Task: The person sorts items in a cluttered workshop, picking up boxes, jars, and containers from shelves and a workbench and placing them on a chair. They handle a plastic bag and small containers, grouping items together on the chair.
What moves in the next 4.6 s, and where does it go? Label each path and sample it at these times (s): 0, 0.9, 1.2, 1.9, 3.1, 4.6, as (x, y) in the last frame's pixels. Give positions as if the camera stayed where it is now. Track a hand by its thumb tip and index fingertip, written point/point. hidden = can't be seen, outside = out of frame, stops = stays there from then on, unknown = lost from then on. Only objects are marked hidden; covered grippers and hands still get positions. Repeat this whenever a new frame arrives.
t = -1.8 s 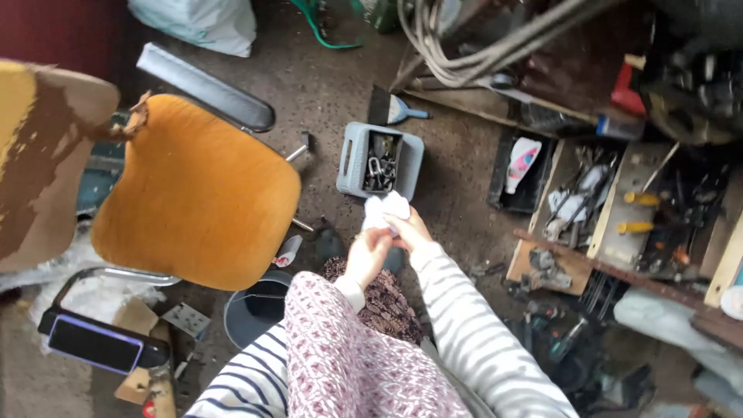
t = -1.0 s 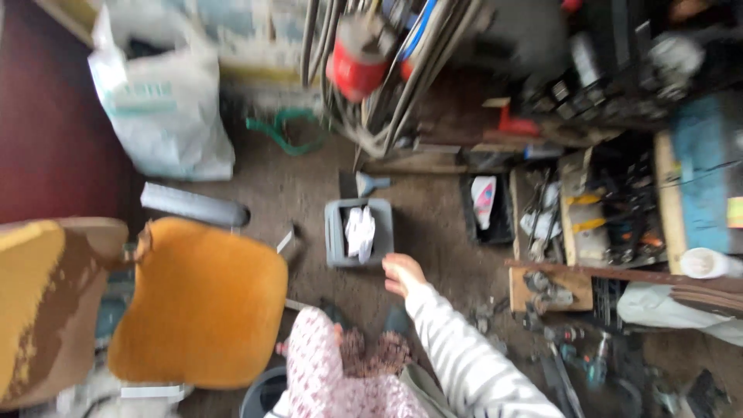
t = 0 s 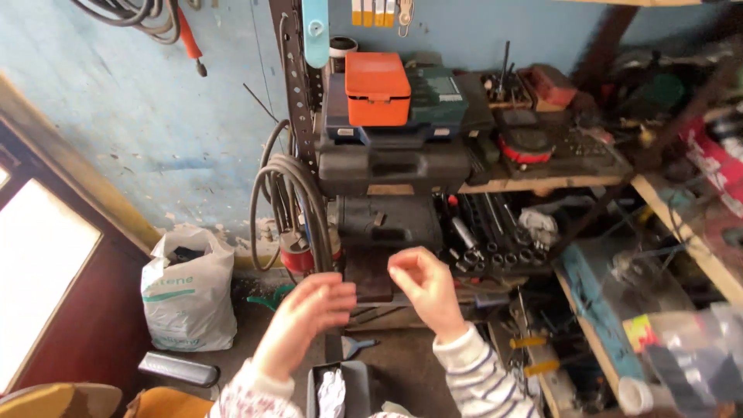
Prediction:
orange drill bit box: (377, 87) (376, 87) (376, 88) (377, 109) (293, 319) outside
left hand: (327, 290)/(339, 280) (357, 251)/(363, 244) (356, 215)/(362, 207) (337, 92)/(375, 120) (282, 343)/(275, 338) outside
right hand: (393, 269)/(393, 268) (397, 128)/(388, 81) (398, 125)/(387, 85) (404, 142)/(394, 107) (349, 347)/(334, 338) (315, 394)/(304, 371)

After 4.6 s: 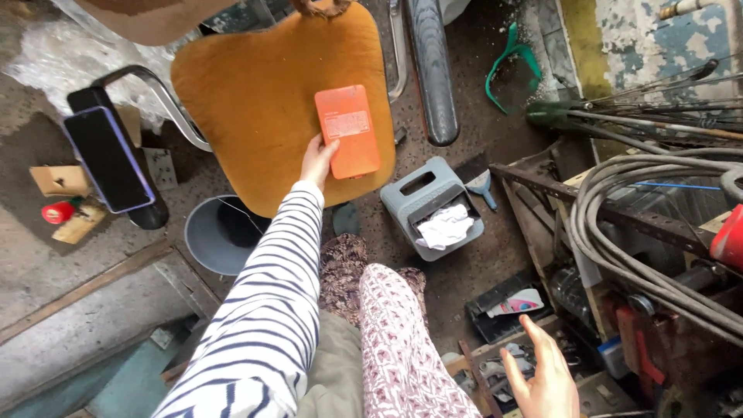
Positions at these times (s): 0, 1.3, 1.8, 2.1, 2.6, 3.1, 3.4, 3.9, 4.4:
left hand: (337, 140)/(333, 130) (292, 58)/(288, 63) (305, 78)/(305, 81) (333, 144)/(333, 144) (341, 165)/(339, 161) (348, 168)/(348, 176) (354, 164)/(353, 183) (350, 168)/(359, 186) (348, 182)/(345, 195)
right hand: (508, 352)/(526, 317) (492, 360)/(506, 329) (488, 359)/(501, 327) (488, 356)/(501, 327) (487, 357)/(497, 330) (488, 360)/(495, 338) (492, 360)/(498, 338) (496, 360)/(501, 340) (510, 376)/(516, 351)

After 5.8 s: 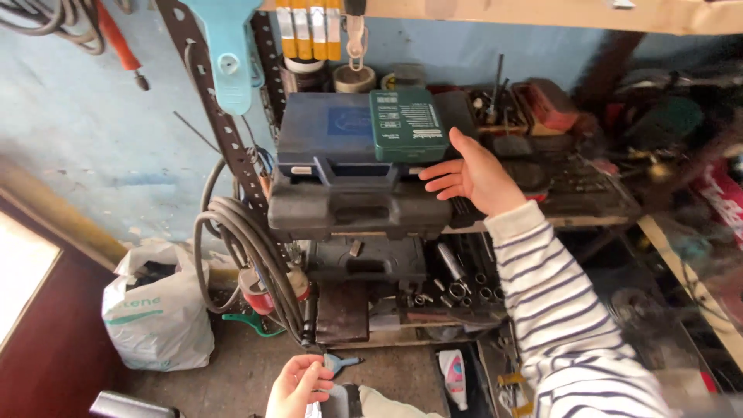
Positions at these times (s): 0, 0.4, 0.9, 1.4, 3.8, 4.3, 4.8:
dark green Metabo box: (407, 123) (406, 124) (413, 151) (380, 268) outside outside outside
left hand: (316, 363)/(323, 361) (316, 357)/(322, 356) (334, 305)/(341, 300) (351, 283)/(366, 269) outside outside outside
right hand: (451, 130)/(454, 134) (437, 132)/(436, 130) (451, 163)/(435, 156) (428, 291)/(419, 249) unknown

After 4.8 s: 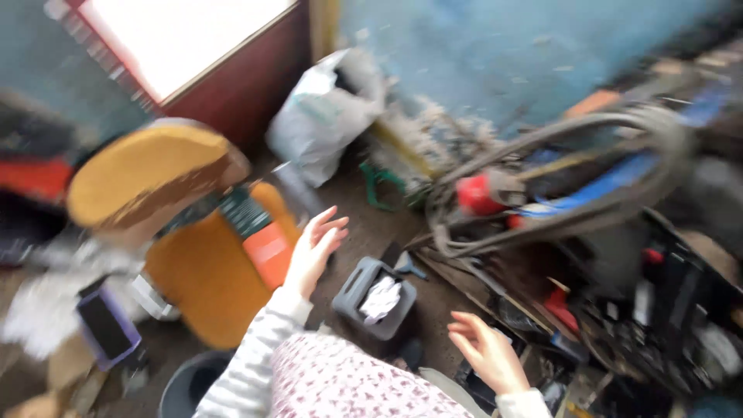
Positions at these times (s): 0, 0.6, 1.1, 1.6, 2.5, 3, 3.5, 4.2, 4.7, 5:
blue plastic tool case: outside outside outside outside outside outside outside (641, 339) (369, 308) (262, 313)
left hand: (333, 230)/(334, 211) (544, 315)/(539, 302) (623, 356)/(612, 342) (628, 360)/(620, 349) outside outside outside/(731, 324) (568, 386)/(555, 347) (288, 351)/(305, 327) (187, 353)/(226, 344)
right hand: (452, 338)/(451, 319) (685, 352)/(681, 339) outside outside outside outside outside outside/(730, 334) (451, 317)/(440, 302) (321, 316)/(328, 306)

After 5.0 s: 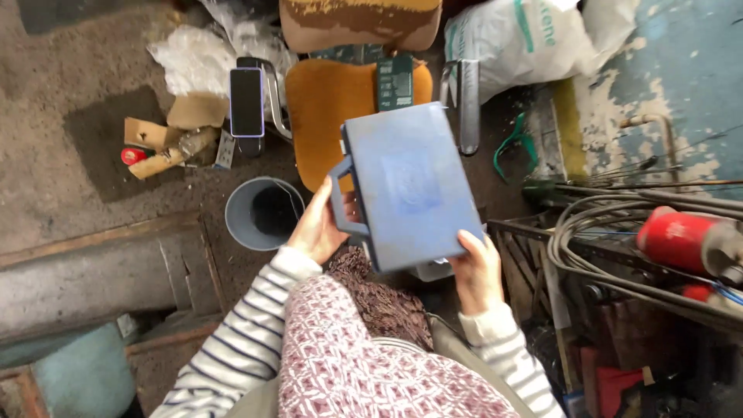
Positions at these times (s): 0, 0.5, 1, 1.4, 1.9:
blue plastic tool case: (410, 186) (344, 152) (332, 133) stops
left hand: (334, 171)/(360, 188) (314, 156)/(303, 175) (292, 137)/(281, 151) (300, 144)/(288, 154) (310, 156)/(305, 168)
right hand: (457, 228)/(466, 225) (374, 178)/(382, 179) (355, 162)/(362, 164) (359, 157)/(371, 171) (385, 147)/(391, 165)

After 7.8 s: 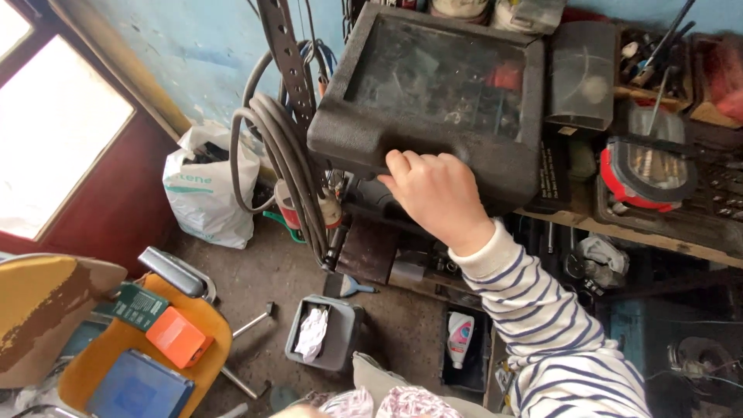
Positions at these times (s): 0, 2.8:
right hand: (388, 182)/(398, 161) (444, 194)/(449, 180)

